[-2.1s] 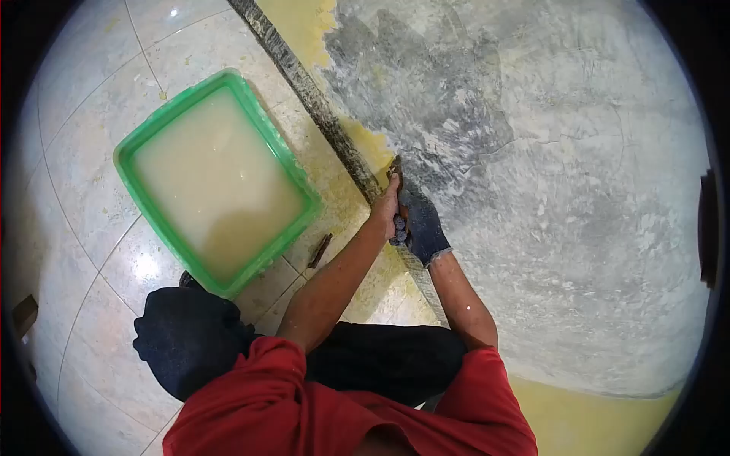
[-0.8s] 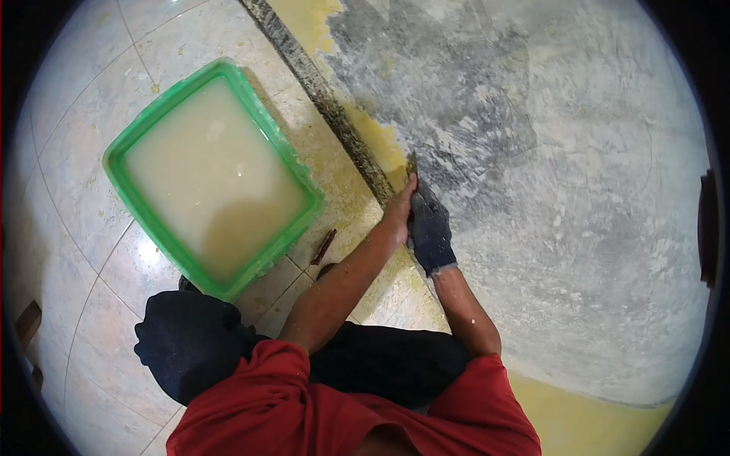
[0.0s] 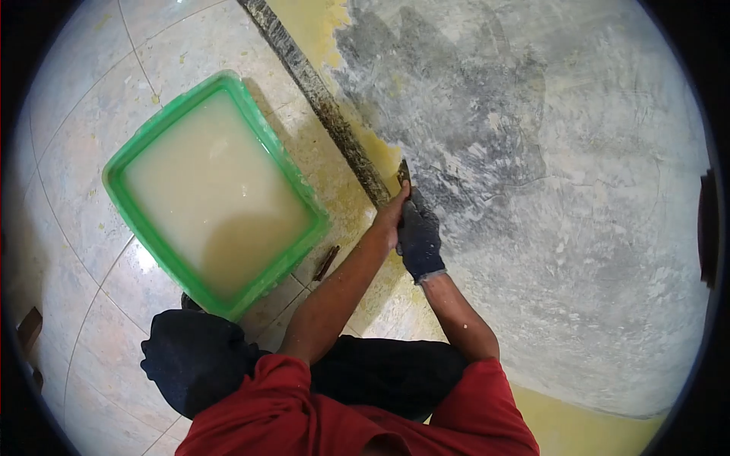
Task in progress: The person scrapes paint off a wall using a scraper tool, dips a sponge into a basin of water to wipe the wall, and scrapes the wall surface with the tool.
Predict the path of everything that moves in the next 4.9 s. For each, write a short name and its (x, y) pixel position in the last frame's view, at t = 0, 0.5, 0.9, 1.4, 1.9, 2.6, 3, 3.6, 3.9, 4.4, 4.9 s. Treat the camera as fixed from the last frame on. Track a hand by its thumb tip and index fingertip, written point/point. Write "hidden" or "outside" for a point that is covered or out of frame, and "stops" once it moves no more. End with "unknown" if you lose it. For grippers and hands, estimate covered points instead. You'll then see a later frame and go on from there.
metal paint scraper: (405, 179) (406, 182) (400, 174) (403, 174) (398, 170) (408, 180) (400, 177) (403, 180) (398, 175) (394, 172) (385, 167)
dark sponge cloth with orange trim: (400, 241) (400, 244) (392, 235) (396, 238) (394, 233) (411, 240) (400, 238) (398, 241) (392, 238) (390, 237) (382, 231)
left hand: (406, 180)/(419, 197) (399, 178)/(412, 196) (401, 174)/(413, 192) (399, 175)/(410, 193) (400, 172)/(411, 189) (411, 178)/(422, 194) (402, 171)/(414, 188) (405, 178)/(413, 194) (401, 175)/(411, 193) (393, 170)/(409, 188) (392, 169)/(404, 187)
right hand: (410, 205)/(406, 200) (405, 206)/(402, 194) (401, 199)/(399, 191) (400, 197)/(397, 187) (399, 198)/(393, 191) (411, 197)/(401, 203) (406, 200)/(400, 196) (406, 200)/(398, 197) (403, 197)/(398, 189) (393, 194)/(389, 190) (384, 195)/(389, 188)

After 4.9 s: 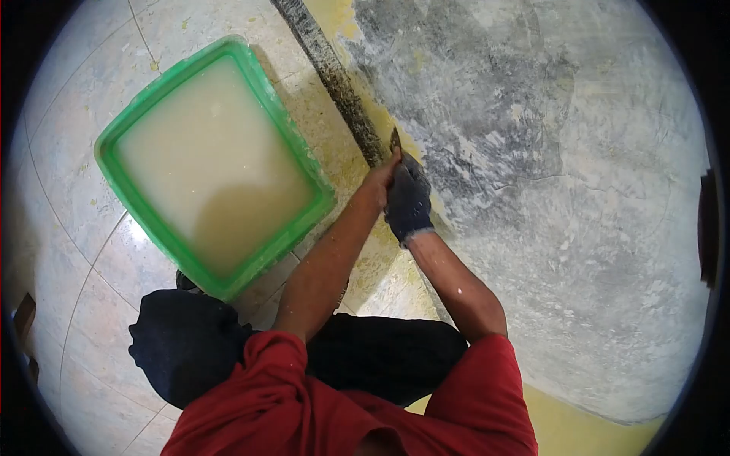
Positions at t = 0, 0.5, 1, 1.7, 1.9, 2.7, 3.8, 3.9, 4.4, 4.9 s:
metal paint scraper: (396, 146) (407, 152) (390, 136) (401, 141) (386, 131) (397, 139) (414, 172) (426, 158) (380, 164) (352, 184)
dark sponge cloth with orange trim: (388, 211) (398, 220) (383, 202) (395, 208) (377, 200) (395, 205) (404, 228) (392, 211) (369, 109) (227, 164)
left hand: (403, 149)/(413, 167) (405, 151)/(416, 171) (393, 140)/(409, 159) (401, 139)/(413, 157) (391, 133)/(406, 153) (394, 134)/(407, 152) (390, 171)/(411, 190) (377, 161)/(394, 180) (441, 89)/(405, 85) (247, 167)/(245, 144)
right hand: (394, 174)/(399, 167) (405, 176)/(400, 166) (393, 163)/(391, 156) (401, 163)/(393, 156) (390, 156)/(384, 151) (390, 161)/(385, 156) (422, 200)/(414, 191) (425, 194)/(420, 189) (374, 182)/(370, 182) (354, 206)/(355, 198)

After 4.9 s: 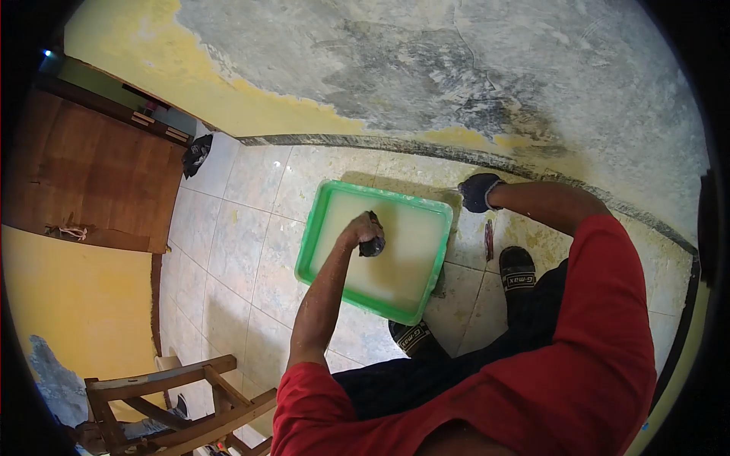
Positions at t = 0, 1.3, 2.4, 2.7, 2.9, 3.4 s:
metal paint scraper: (455, 189) (428, 181) (443, 185) stops
dark sponge cloth with orange trim: (372, 239) (391, 231) (388, 239) (386, 228) (381, 224) (378, 220)
left hand: (382, 233)/(376, 223) (399, 237)/(398, 228) (405, 237)/(394, 241) (394, 220)/(393, 234) (387, 218)/(387, 231) (388, 222)/(380, 229)
right hand: (469, 202)/(469, 196) (449, 194)/(443, 184) (462, 199)/(459, 191) stops

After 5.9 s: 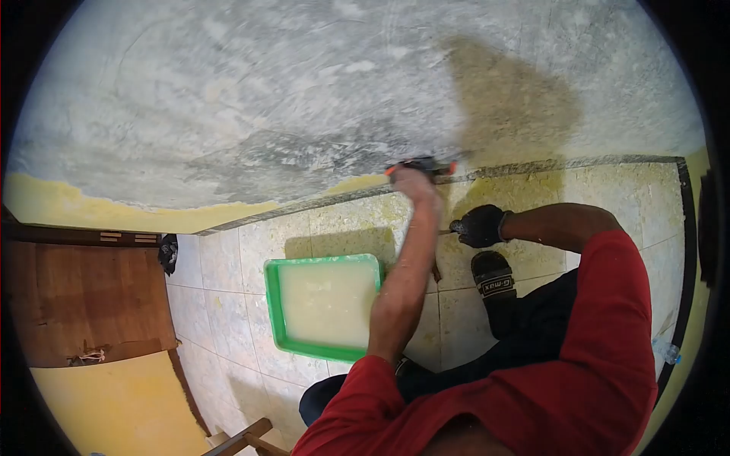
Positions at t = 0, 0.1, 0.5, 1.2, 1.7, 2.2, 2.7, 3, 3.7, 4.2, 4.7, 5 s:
metal paint scraper: (449, 230) (438, 228) (443, 232) (379, 223) (401, 197) (394, 187) (392, 183) (390, 183) (373, 188) (380, 191) (370, 195) (369, 194)
dark sponge cloth with orange trim: (423, 169) (368, 188) (425, 180) (407, 240) (422, 229) (422, 212) (414, 211) (412, 212) (395, 213) (407, 213) (398, 213) (398, 211)
left hand: (391, 163)/(399, 158) (348, 172)/(358, 166) (405, 169)/(418, 167) (379, 216)/(398, 222) (396, 206)/(411, 216) (401, 193)/(421, 190) (393, 190)/(421, 186) (386, 193)/(414, 191) (377, 190)/(406, 190) (382, 192)/(401, 194) (374, 192)/(391, 194) (376, 192)/(393, 193)
right hand: (464, 239)/(460, 230) (458, 237)/(455, 228) (459, 241)/(455, 233) (412, 236)/(404, 228) (430, 215)/(427, 210) (423, 208)/(412, 205) (407, 213)/(406, 202) (400, 216)/(403, 212) (392, 211)/(393, 203) (406, 222)/(403, 204) (394, 222)/(393, 212) (385, 223)/(382, 207)

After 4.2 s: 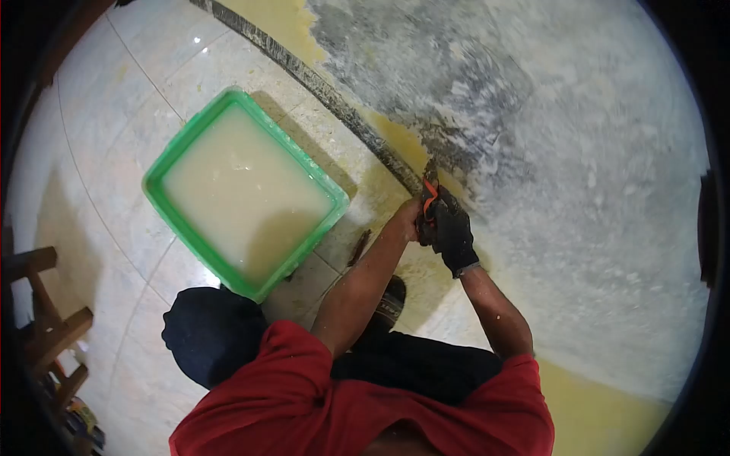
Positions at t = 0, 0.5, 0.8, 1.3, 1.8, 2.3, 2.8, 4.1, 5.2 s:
metal paint scraper: (431, 177) (423, 169) (423, 168) (413, 163) (419, 162) (417, 164) (407, 156) (418, 164) (418, 160)
dark sponge cloth with orange trim: (428, 212) (424, 205) (425, 203) (410, 197) (419, 197) (414, 201) (406, 194) (419, 203) (417, 198)
left hand: (430, 178)/(443, 198) (426, 172)/(440, 191) (425, 172)/(439, 190) (417, 164)/(426, 184) (420, 164)/(432, 184) (418, 167)/(426, 189) (409, 159)/(420, 179) (421, 163)/(435, 185) (419, 158)/(432, 180)
right hand: (424, 217)/(431, 203) (421, 208)/(424, 200) (418, 203)/(421, 188) (417, 189)/(422, 174) (421, 187)/(422, 179) (418, 193)/(420, 180) (409, 186)/(414, 167) (425, 186)/(424, 174) (410, 193)/(413, 177)

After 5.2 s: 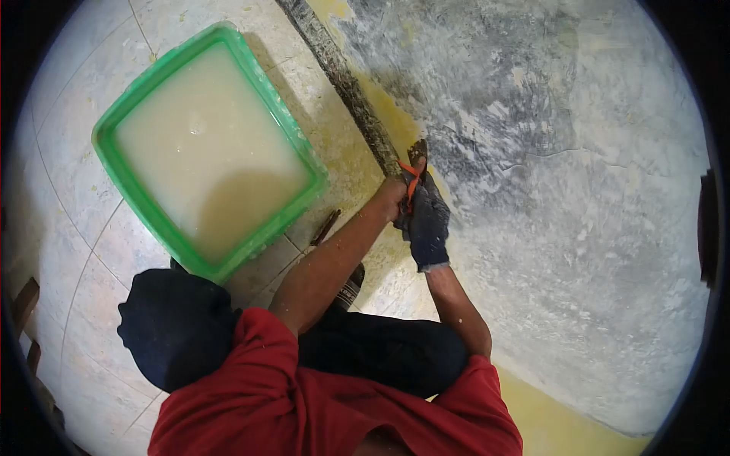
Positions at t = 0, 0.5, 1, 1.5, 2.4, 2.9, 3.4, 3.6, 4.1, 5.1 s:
metal paint scraper: (419, 157) (425, 163) (406, 148) (414, 157) (432, 156) (421, 151) (422, 152) (420, 149) (407, 143) (409, 140)
dark sponge cloth with orange trim: (407, 196) (416, 202) (402, 189) (412, 198) (414, 226) (404, 220) (399, 220) (399, 219) (392, 206) (389, 211)
left hand: (422, 157)/(425, 180) (428, 164)/(433, 184) (415, 149)/(423, 173) (418, 153)/(428, 171) (440, 170)/(438, 175) (434, 158)/(438, 163) (431, 169)/(437, 178) (438, 172)/(444, 176) (423, 155)/(429, 161) (425, 158)/(431, 164)
right hand: (402, 189)/(407, 173) (422, 190)/(421, 175) (411, 176)/(405, 167) (420, 183)/(412, 174) (430, 187)/(439, 187) (422, 175)/(428, 177) (420, 181)/(428, 187) (422, 182)/(432, 186) (412, 176)/(418, 173) (408, 183)/(417, 172)

